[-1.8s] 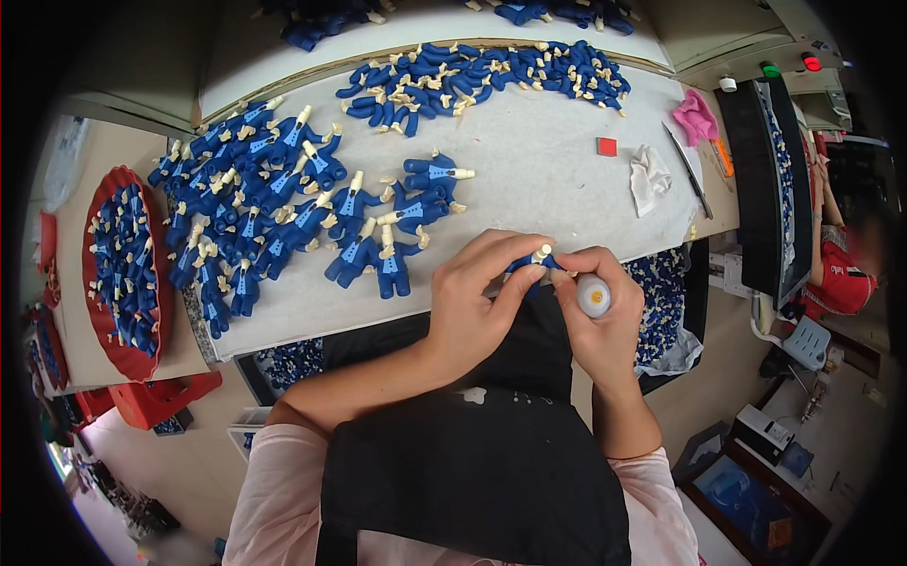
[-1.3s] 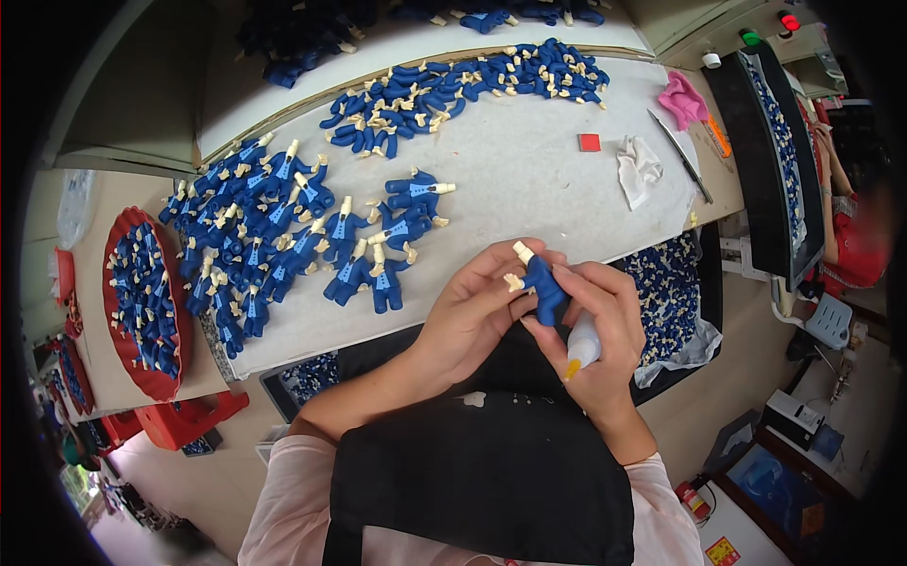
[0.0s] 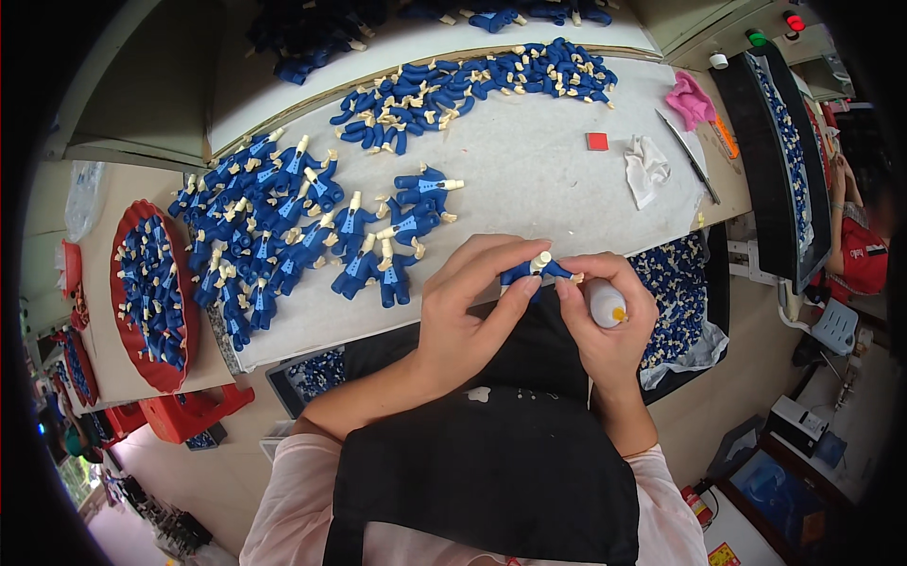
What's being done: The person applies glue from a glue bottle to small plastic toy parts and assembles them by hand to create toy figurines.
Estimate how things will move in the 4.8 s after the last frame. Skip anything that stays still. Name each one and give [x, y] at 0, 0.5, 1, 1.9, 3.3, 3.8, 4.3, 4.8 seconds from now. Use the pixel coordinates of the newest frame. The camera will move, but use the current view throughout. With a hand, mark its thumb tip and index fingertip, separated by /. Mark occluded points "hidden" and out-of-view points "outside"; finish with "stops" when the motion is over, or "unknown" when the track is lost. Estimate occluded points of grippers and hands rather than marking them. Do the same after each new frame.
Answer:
glue bottle with yellow nozzle: [607, 304] [655, 233] [644, 147] [592, 139] [625, 169] stops
red scalloped tray: [152, 296] [152, 296] [152, 296] [247, 428] [343, 361] [364, 364] [367, 357] [384, 357]
blue figurine with both arms: [537, 270] [550, 232] hidden hidden hidden hidden hidden hidden
batch of assembled blue figurines: [152, 290] [152, 290] [152, 290] [247, 430] hidden hidden hidden hidden
pile of assembled blue figurines: [283, 226] [283, 226] [283, 226] [283, 226] [286, 204] [333, 296] [348, 346] [365, 348]
left hand: [528, 282]/[537, 246] [539, 229]/[546, 195] [248, 163]/[198, 121] [242, 488]/[226, 479] [290, 426]/[263, 395] [299, 421]/[271, 383] [302, 417]/[274, 378] [320, 418]/[292, 376]
right hand: [558, 282]/[569, 268] [610, 241]/[634, 201] [624, 161]/[641, 130] [526, 183]/[521, 148] [202, 239]/[201, 192] [303, 426]/[282, 407] [247, 294]/[230, 248] [306, 254]/[294, 195]

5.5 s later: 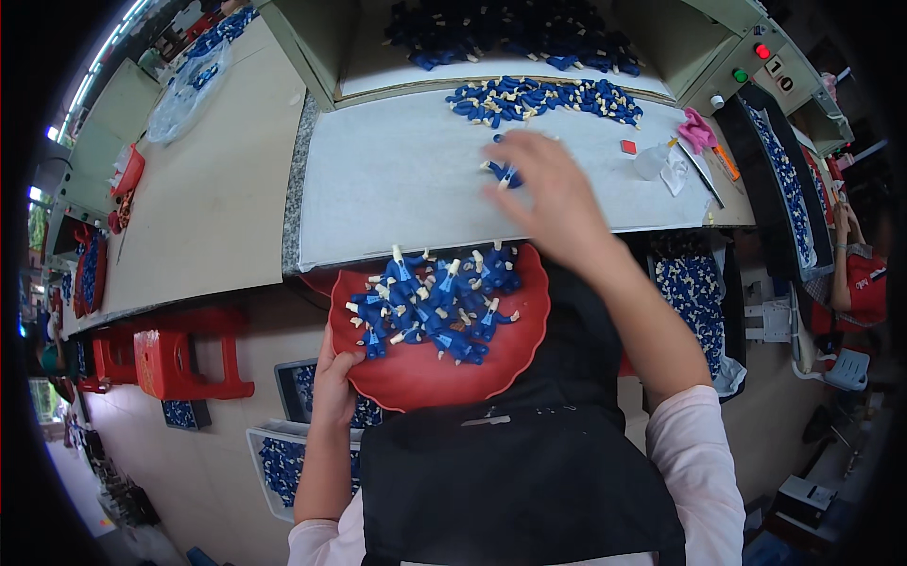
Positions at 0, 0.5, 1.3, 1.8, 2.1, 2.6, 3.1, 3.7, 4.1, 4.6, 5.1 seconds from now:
glue bottle with yellow nozzle: [652, 161] [652, 161] [652, 161] [652, 161] [652, 161] [652, 161] [652, 161] [652, 161] [652, 161] [652, 161] [626, 168]
red scalloped tray: [439, 325] [451, 323] [272, 364] [214, 204] [218, 176] stops
pile of assembled blue figurines: [432, 303] [443, 299] [262, 352] [217, 191] [223, 159] stops
pile of blue toy arms: [544, 99] [544, 99] [544, 99] [544, 99] [544, 99] [567, 100] [578, 99] [557, 106] stops
left hand: [360, 358]/[345, 313] [369, 356]/[355, 308] [237, 436]/[215, 402] [178, 261]/[172, 241] [155, 199]/[146, 182] [523, 138]/[526, 94] [552, 143]/[560, 108] [516, 10]/outside [522, 23]/[512, 10] [511, 11]/outside [562, 200]/[566, 170]
right hand: [487, 196]/[492, 150] [471, 221]/[472, 183] [480, 283]/[464, 245] [553, 248]/[551, 221] [605, 231]/[601, 219] [629, 206]/[627, 191] [615, 106]/[605, 86] [563, 60]/[558, 30] [644, 65]/[642, 50] [665, 186]/[677, 168] [616, 196]/[618, 158]

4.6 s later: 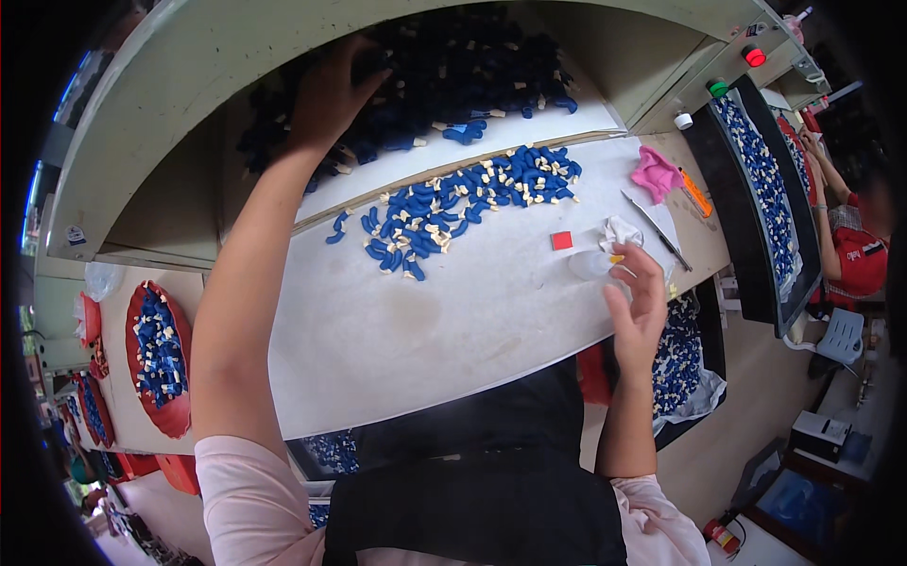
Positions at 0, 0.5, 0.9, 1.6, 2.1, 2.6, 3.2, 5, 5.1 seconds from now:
glue bottle with yellow nozzle: [591, 265] [542, 346] [534, 346] [564, 341] [611, 375] [547, 411] stops
blue figurine body: hidden [476, 341] [473, 315] [477, 335] [491, 353] stops
left hand: [383, 69]/[373, 48] [480, 356]/[480, 318] [472, 319]/[482, 288] [462, 327]/[485, 295] [473, 349]/[493, 311] [480, 355]/[497, 327] [479, 357]/[495, 327] [481, 347]/[503, 318] [480, 347]/[502, 319]
right hand: [612, 282]/[629, 250] [534, 369]/[537, 316] [533, 367]/[530, 313] [567, 360]/[571, 293] [605, 396]/[639, 354] [521, 438]/[571, 403] [518, 435]/[567, 409] [513, 433]/[560, 406] [512, 433]/[558, 407]

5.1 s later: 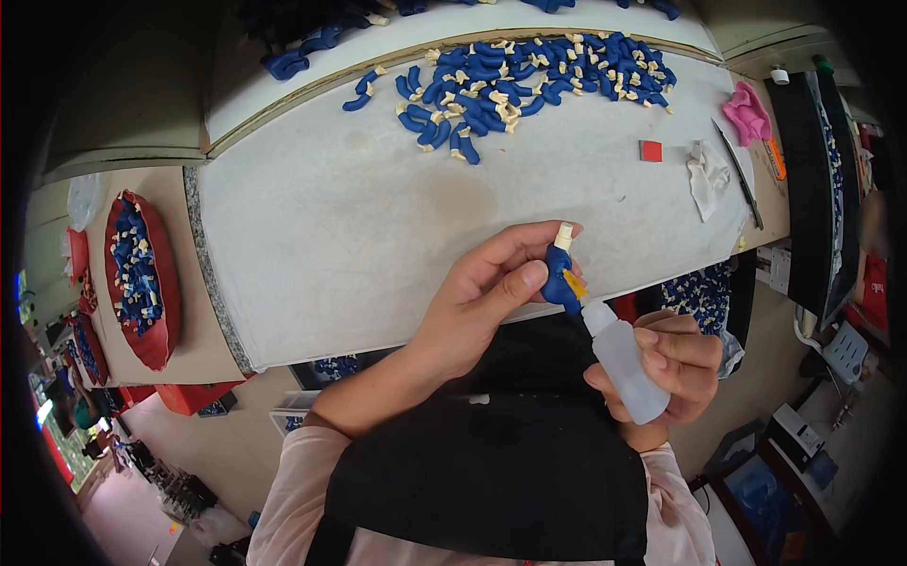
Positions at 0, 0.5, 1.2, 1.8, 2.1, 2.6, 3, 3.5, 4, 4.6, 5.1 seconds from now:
glue bottle with yellow nozzle: [625, 364] [629, 366] [677, 105] [667, 291] [634, 332] [620, 345] [619, 345] [606, 360] [577, 370] [604, 364] [600, 363]
blue figurine body: [558, 275] [557, 270] [517, 244] [537, 252] [545, 259] [548, 263] [548, 265] [548, 266] [538, 266] [555, 280] [551, 281]
blue toy arm: hidden hidden hidden [587, 242] [569, 263] [564, 265] [564, 266] [559, 265] [553, 275] [546, 286] [543, 289]
left hand: [541, 263]/[566, 228] [543, 262]/[565, 223] [489, 233]/[517, 194] [518, 244]/[538, 206] [531, 256]/[547, 214] [539, 271]/[548, 222] [539, 271]/[549, 221] [538, 277]/[551, 221] [541, 289]/[553, 237] [529, 267]/[564, 226] [526, 270]/[562, 229]
right hand: [564, 381]/[643, 363] [577, 379]/[649, 357] [637, 95]/[660, 83] [595, 259]/[601, 235] [571, 278]/[585, 265] [565, 276]/[579, 271] [567, 277]/[580, 269] [567, 290]/[572, 272] [562, 305]/[562, 291] [552, 326]/[580, 299] [551, 319]/[570, 300]

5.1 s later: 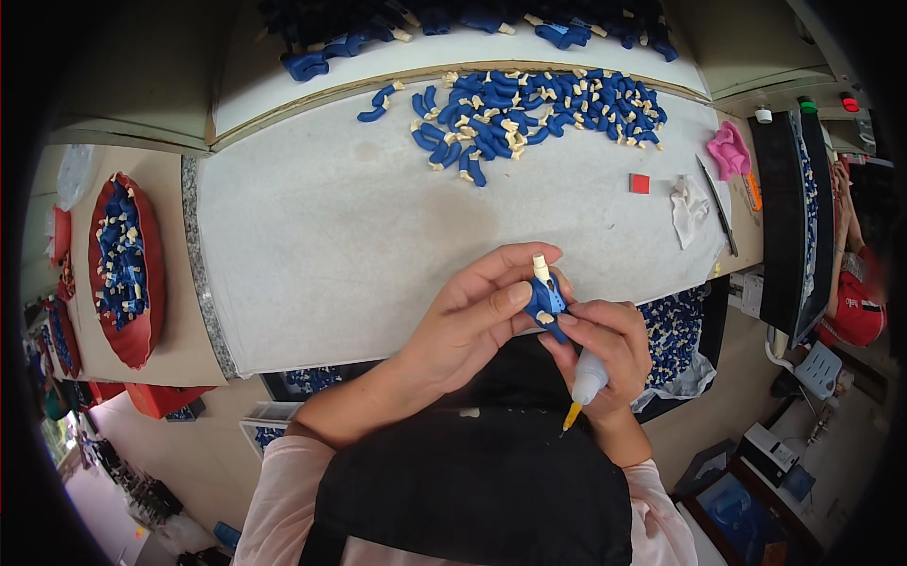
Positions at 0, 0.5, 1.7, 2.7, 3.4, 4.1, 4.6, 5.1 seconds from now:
glue bottle with yellow nozzle: [588, 376] [587, 376] [590, 342] [612, 389] [611, 384] [601, 381] [603, 382] [610, 378]
blue figurine body: [546, 300] [543, 300] [530, 298] [533, 314] [535, 316] [531, 305] [526, 294] [531, 296]
blue toy arm: [537, 307] [535, 306] hidden hidden hidden hidden [509, 274] [514, 275]
left hand: [525, 289]/[558, 253] [521, 287]/[553, 255] [517, 282]/[537, 246] [520, 291]/[551, 260] [524, 291]/[551, 260] [519, 287]/[538, 253] stops
right hand: [541, 336]/[563, 318] [539, 335]/[562, 319] [550, 345]/[573, 308] [565, 398]/[633, 384] [564, 392]/[634, 380] [554, 388]/[613, 380] [559, 393]/[617, 372] [563, 391]/[623, 369]

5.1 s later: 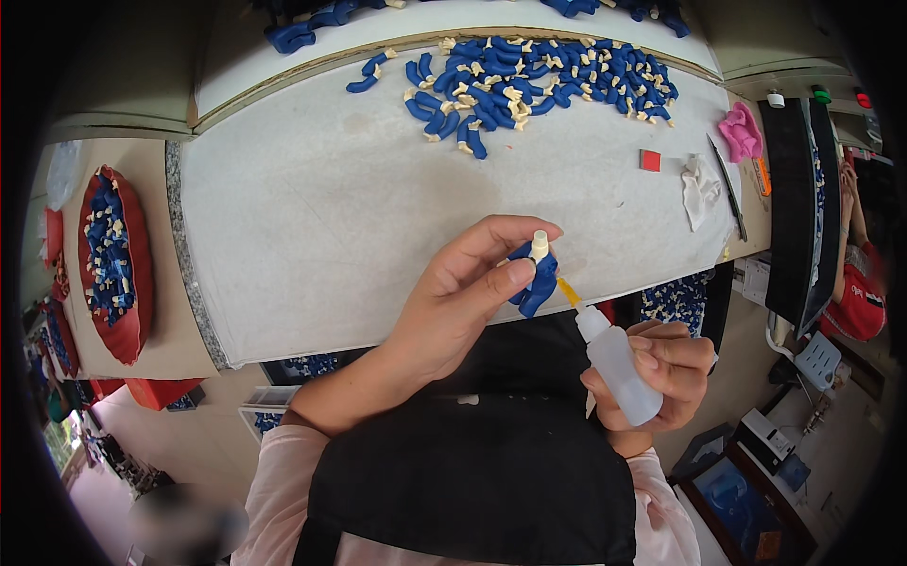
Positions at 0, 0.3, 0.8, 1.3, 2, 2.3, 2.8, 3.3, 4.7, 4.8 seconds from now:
glue bottle with yellow nozzle: [619, 368] [620, 363] [609, 154] [647, 199] [618, 243] [633, 187] [568, 106] [627, 230] [621, 316] [619, 317]
blue figurine body: [536, 277] [532, 275] [513, 277] [507, 267] [527, 263] [479, 239] [480, 246] [509, 264] [541, 267] [541, 268]
tangled pair of blue toy arms: hidden hidden hidden [575, 154] [559, 231] [538, 223] stops
blue toy arm: hidden hidden hidden hidden hidden hidden hidden [554, 217] [569, 266] [569, 267]
left hand: [529, 267]/[549, 234] [526, 264]/[544, 231] [494, 258]/[519, 219] [489, 248]/[514, 211] [515, 243]/[539, 206] [455, 220]/[470, 175] [456, 230]/[476, 190] [492, 242]/[518, 196] [527, 278]/[540, 242] [528, 279]/[538, 241]
right hand: [569, 380]/[634, 359] [570, 379]/[638, 354] [570, 151]/[593, 127] [586, 185]/[584, 141] [569, 234]/[565, 209] [577, 181]/[587, 158] [548, 108]/[559, 83] [571, 219]/[570, 207] [572, 277]/[588, 270] [572, 278]/[586, 270]

